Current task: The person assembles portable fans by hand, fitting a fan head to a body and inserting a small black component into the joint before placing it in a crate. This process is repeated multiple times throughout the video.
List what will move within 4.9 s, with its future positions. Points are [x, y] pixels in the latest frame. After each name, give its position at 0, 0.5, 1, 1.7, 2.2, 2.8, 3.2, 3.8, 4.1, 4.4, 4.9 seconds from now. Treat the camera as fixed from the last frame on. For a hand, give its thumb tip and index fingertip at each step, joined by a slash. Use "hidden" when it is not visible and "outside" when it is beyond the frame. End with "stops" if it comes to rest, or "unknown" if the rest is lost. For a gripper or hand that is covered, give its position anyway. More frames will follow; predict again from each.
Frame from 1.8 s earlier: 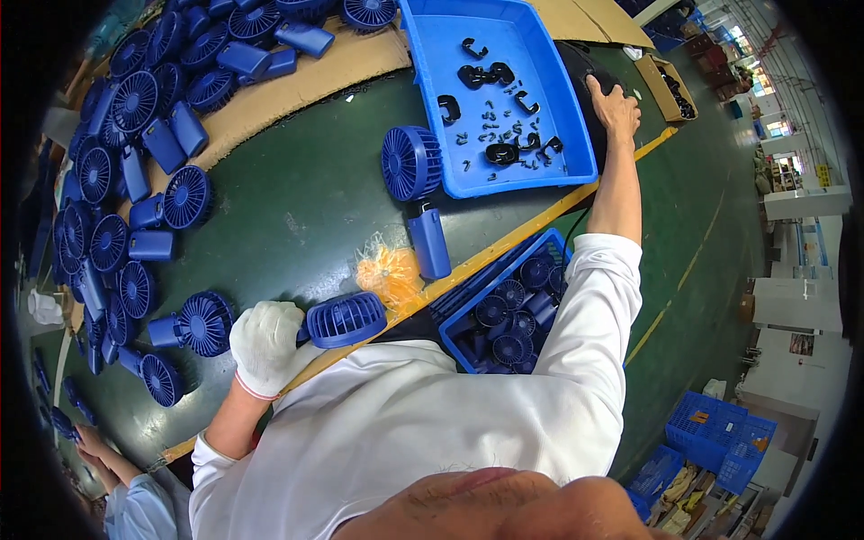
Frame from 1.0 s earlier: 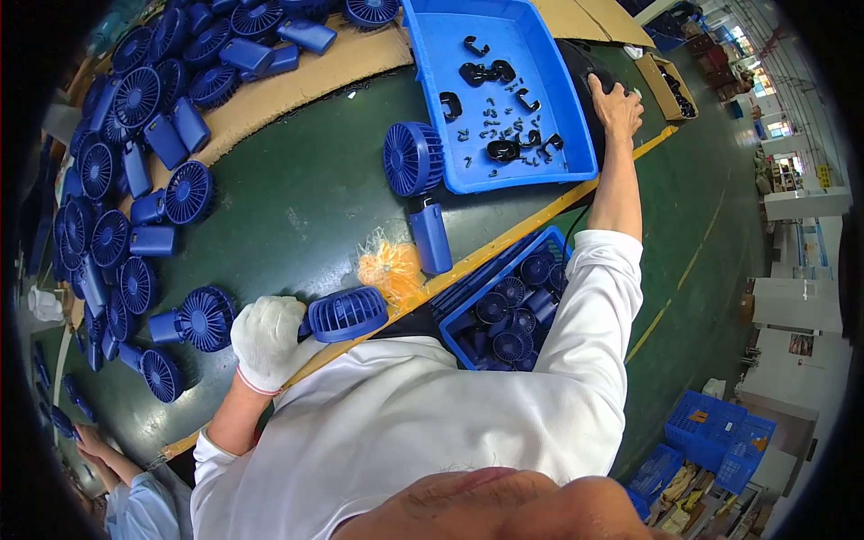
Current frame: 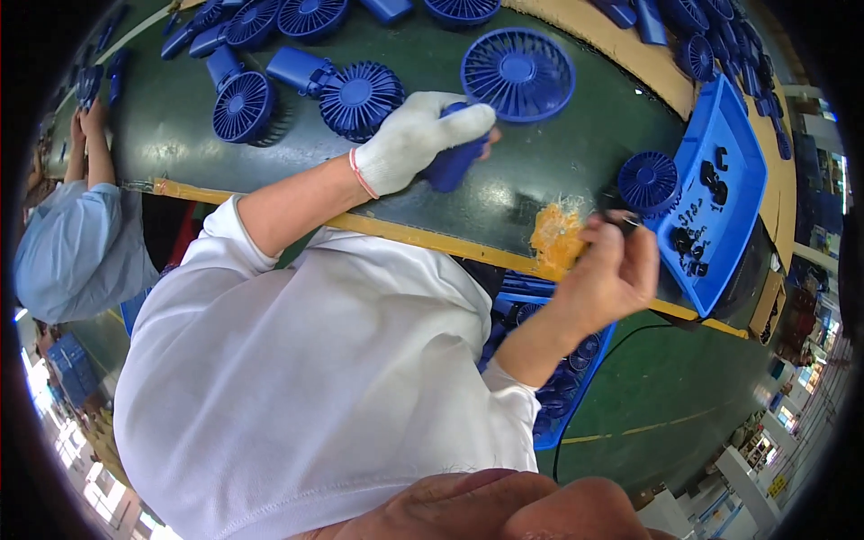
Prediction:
blue handheld fan: [495, 105] [516, 112] [514, 135] [620, 184] [621, 196] stops
blue handheld fan: [344, 92] [344, 92] [344, 92] [344, 92] [420, 140] [453, 189] [461, 197] [483, 81] [484, 98] [491, 105] [515, 152]
small black plastic clip: [622, 224] [485, 144] [508, 150] hidden hidden hidden hidden hidden hidden hidden hidden
small black plastic clip: hidden hidden hidden hidden [680, 239] [710, 243] [629, 218] [482, 153] [453, 134] [450, 135] hidden
left hand: [494, 118]/[494, 140] [494, 168]/[482, 159] [498, 122]/[495, 183] [334, 91]/[334, 50] [398, 170]/[393, 113] [426, 207]/[436, 160] [434, 207]/[416, 175] [459, 125]/[463, 141] [467, 155]/[452, 143] [471, 154]/[459, 146] [372, 151]/[389, 132]
right hand: [600, 224]/[621, 213] [508, 166]/[491, 169] [544, 150]/[498, 163] [595, 200]/[617, 212] [688, 246]/[694, 245] [715, 243]/[726, 245] [609, 226]/[628, 211] [462, 166]/[470, 149] [494, 154]/[464, 151] [504, 146]/[464, 150] [470, 174]/[513, 161]

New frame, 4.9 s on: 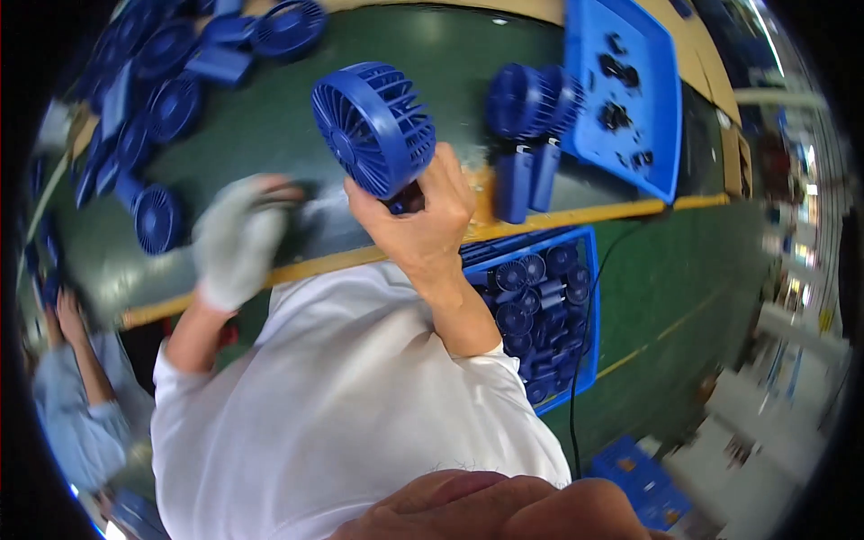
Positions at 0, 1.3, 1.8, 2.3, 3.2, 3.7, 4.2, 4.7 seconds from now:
blue handheld fan: [382, 146] [482, 126] stops
blue handheld fan: hidden [318, 179] [311, 101] [357, 112] [407, 139] [434, 105] [437, 120] [437, 120]
blue handheld fan: hidden hidden [286, 88] [286, 88] [286, 88] [304, 90] [319, 160] [319, 172]
small black plastic clip: hidden [609, 82] [421, 157] [343, 161] hidden hidden hidden hidden
left hand: [268, 211]/[276, 186] [303, 204]/[288, 169] [329, 148]/[334, 134] [369, 170]/[348, 170] [364, 176]/[364, 191] [290, 126]/[267, 76] [309, 186]/[288, 152] [307, 196]/[291, 168]
right hand: [356, 187]/[386, 155] [592, 79]/[599, 73] [418, 179]/[427, 157] [363, 166]/[359, 175] [375, 170]/[406, 142] [409, 141]/[451, 129] [616, 115]/[628, 129] [636, 134]/[648, 120]

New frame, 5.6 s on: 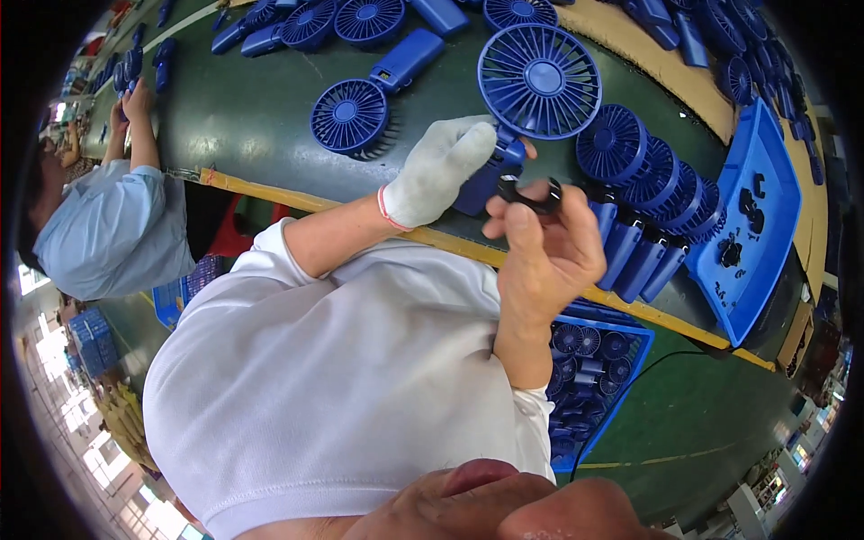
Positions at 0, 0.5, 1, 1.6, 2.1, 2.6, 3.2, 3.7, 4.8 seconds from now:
blue handheld fan: [524, 111] [519, 118] [516, 156] [581, 141] [580, 165] stops
blue handheld fan: [365, 100] [365, 100] [365, 100] [365, 100] [426, 124] [425, 150] [413, 63] [500, 105] [494, 136]
small black plastic clip: [531, 197] [485, 151] hidden hidden hidden hidden hidden hidden hidden
small black plastic clip: hidden hidden hidden hidden hidden [751, 265] [644, 227] [469, 146] [470, 170]
left hand: [493, 131]/[517, 157] [510, 168]/[491, 167] [454, 144]/[497, 146] [351, 54]/[400, 50] [381, 135]/[407, 91] [403, 164]/[408, 120] [427, 111]/[438, 101] [492, 169]/[482, 161] [440, 116]/[493, 142]
right hand: [505, 208]/[535, 181] [472, 199]/[500, 167] [477, 182]/[517, 154] [572, 171]/[587, 166] [726, 238]/[732, 245] [748, 265]/[761, 264] [616, 219]/[644, 207] [486, 171]/[487, 165] [442, 203]/[502, 172]

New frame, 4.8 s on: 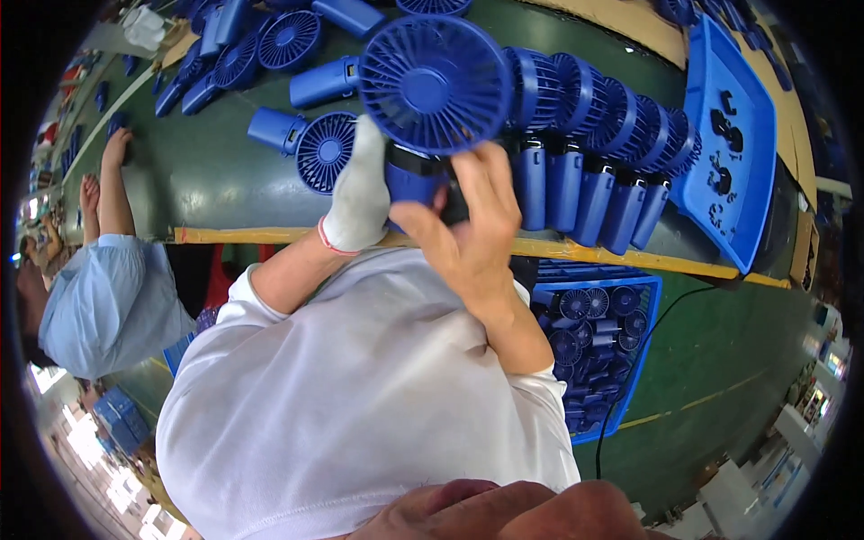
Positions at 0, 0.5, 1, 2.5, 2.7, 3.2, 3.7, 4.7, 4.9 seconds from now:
blue handheld fan: [605, 151] [605, 151] [592, 110] hidden hidden hidden hidden hidden hidden
blue handheld fan: [571, 132] [571, 132] [543, 79] hidden hidden hidden hidden hidden hidden
blue handheld fan: [533, 128] [533, 128] [525, 95] hidden hidden hidden hidden hidden hidden
blue handheld fan: [427, 121] [438, 103] [430, 77] [526, 270] [555, 308] hidden hidden hidden hidden
blue handheld fan: [316, 146] [316, 146] [316, 146] [316, 146] [316, 146] [316, 146] [316, 146] [463, 98] [473, 93]
small black plastic clip: [416, 162] [442, 124] hidden hidden hidden hidden hidden hidden hidden
small black plastic clip: hidden hidden hidden hidden hidden hidden hidden [623, 176] [550, 120]
left hand: [371, 118]/[433, 128] [450, 125]/[459, 114] [441, 103]/[452, 90] [506, 301]/[529, 275] [489, 316]/[507, 296] [472, 350]/[495, 326] [305, 168]/[297, 103] [454, 121]/[460, 134] [475, 128]/[494, 138]
right hand: [394, 203]/[447, 154] [514, 189]/[572, 169] [508, 156]/[520, 136] [490, 320]/[516, 280] [523, 324]/[543, 321] [519, 381]/[524, 389] [706, 266]/[711, 268] [619, 176]/[618, 154] [564, 129]/[568, 118]

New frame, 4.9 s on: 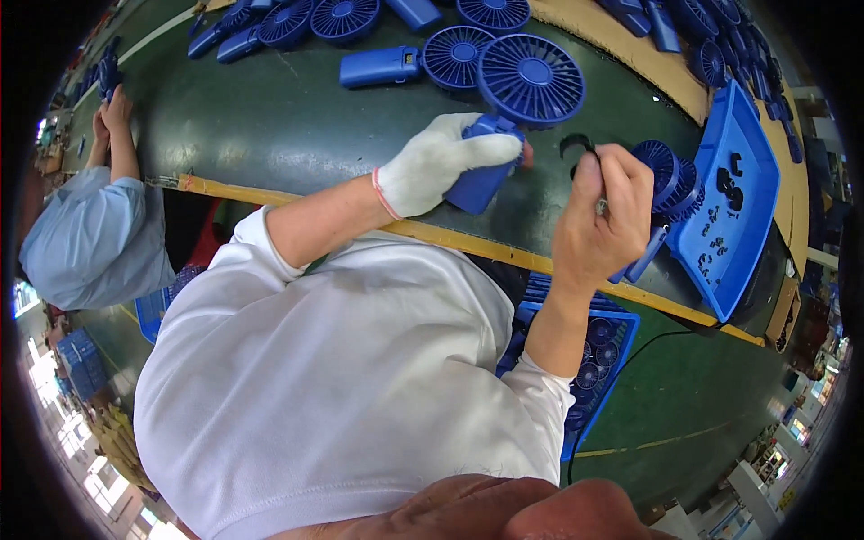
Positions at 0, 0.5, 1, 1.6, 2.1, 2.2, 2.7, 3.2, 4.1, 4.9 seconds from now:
blue handheld fan: [514, 108] [522, 99] [541, 146] [561, 161] [571, 169] [558, 166] [601, 181] stops
blue handheld fan: [432, 62] [432, 62] [432, 62] [432, 62] [432, 62] [432, 62] [441, 55] [436, 111] [537, 111] [519, 103]
small black plastic clip: [579, 148] [493, 120] [530, 168] [529, 180] [544, 177] hidden hidden hidden hidden hidden
small black plastic clip: hidden hidden hidden hidden hidden hidden hidden [730, 199] [534, 135] [480, 128]
left hand: [511, 140]/[522, 153] [516, 132]/[502, 158] [516, 133]/[518, 194] [530, 150]/[538, 202] [529, 239]/[542, 184] [502, 215]/[510, 176] [418, 53]/[410, 28] [419, 130]/[411, 89] [506, 118]/[504, 158] [508, 141]/[492, 148]
right hand: [589, 159]/[595, 150] [505, 163]/[523, 160] [569, 156]/[512, 153] [542, 167]/[537, 163] [570, 171]/[529, 170] [537, 185]/[537, 181] [689, 213]/[698, 225] [730, 209]/[734, 204] [560, 146]/[558, 129] [530, 147]/[503, 143]

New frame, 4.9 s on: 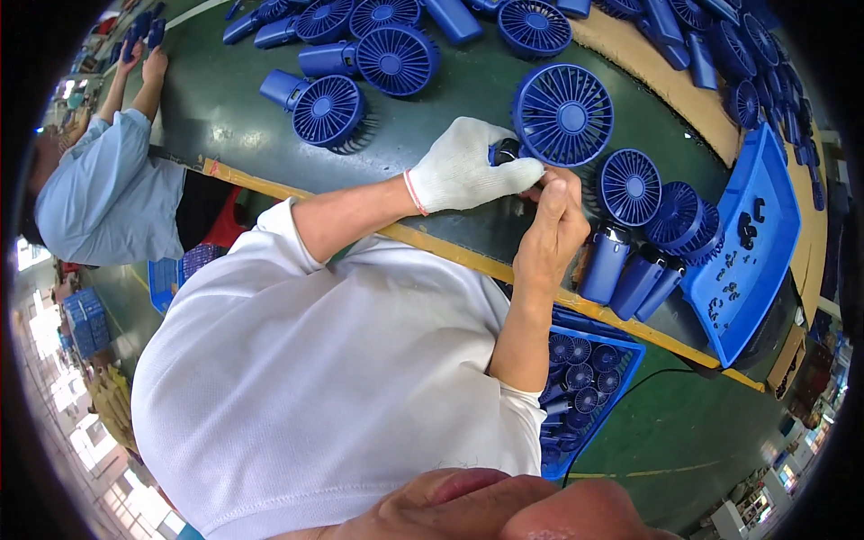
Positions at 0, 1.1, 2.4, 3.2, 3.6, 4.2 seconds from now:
blue handheld fan: [689, 252] [689, 252] [555, 372] hidden hidden hidden
blue handheld fan: [660, 240] [660, 240] [531, 372] hidden hidden hidden
blue handheld fan: [620, 216] [633, 214] [513, 364] hidden hidden hidden
blue handheld fan: [549, 128] [600, 187] [522, 353] hidden hidden hidden
left hand: [535, 168]/[518, 172] [609, 172]/[630, 197] [535, 370]/[534, 348] [532, 392]/[523, 381] [537, 376]/[532, 366] [566, 375]/[595, 354]
right hand: [555, 179]/[530, 168] [560, 228]/[603, 228] [504, 363]/[515, 356] [500, 384]/[500, 385] [562, 364]/[569, 374] [746, 265]/[753, 273]

